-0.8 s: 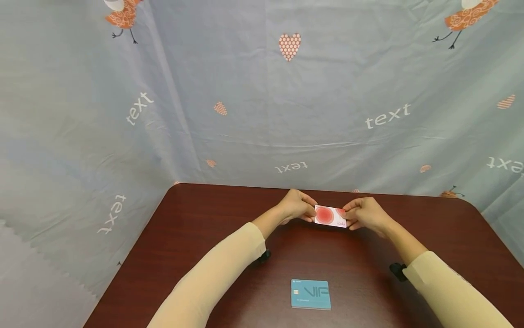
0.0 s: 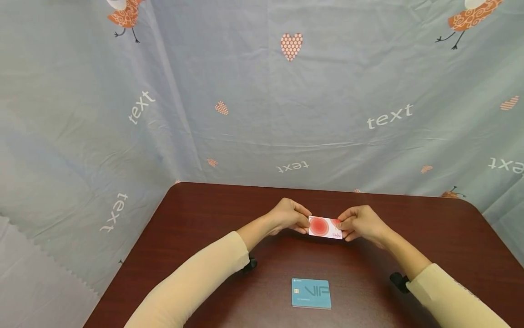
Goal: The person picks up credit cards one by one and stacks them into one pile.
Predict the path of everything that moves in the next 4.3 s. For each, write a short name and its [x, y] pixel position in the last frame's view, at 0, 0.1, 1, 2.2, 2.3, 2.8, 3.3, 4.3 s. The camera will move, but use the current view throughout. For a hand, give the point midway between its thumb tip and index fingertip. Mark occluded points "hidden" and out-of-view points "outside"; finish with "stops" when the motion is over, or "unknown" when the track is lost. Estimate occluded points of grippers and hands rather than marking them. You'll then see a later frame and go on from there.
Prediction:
white card with red circle pattern: [325, 228] [324, 229] [315, 247] [310, 271] [310, 273] [310, 281] [310, 289] [311, 292]
left hand: [299, 221] [298, 222] [289, 241] [284, 263] [284, 264] [284, 271] [283, 280] [284, 284]
right hand: [324, 224] [323, 225] [316, 243] [310, 264] [310, 265] [310, 273] [310, 281] [310, 284]

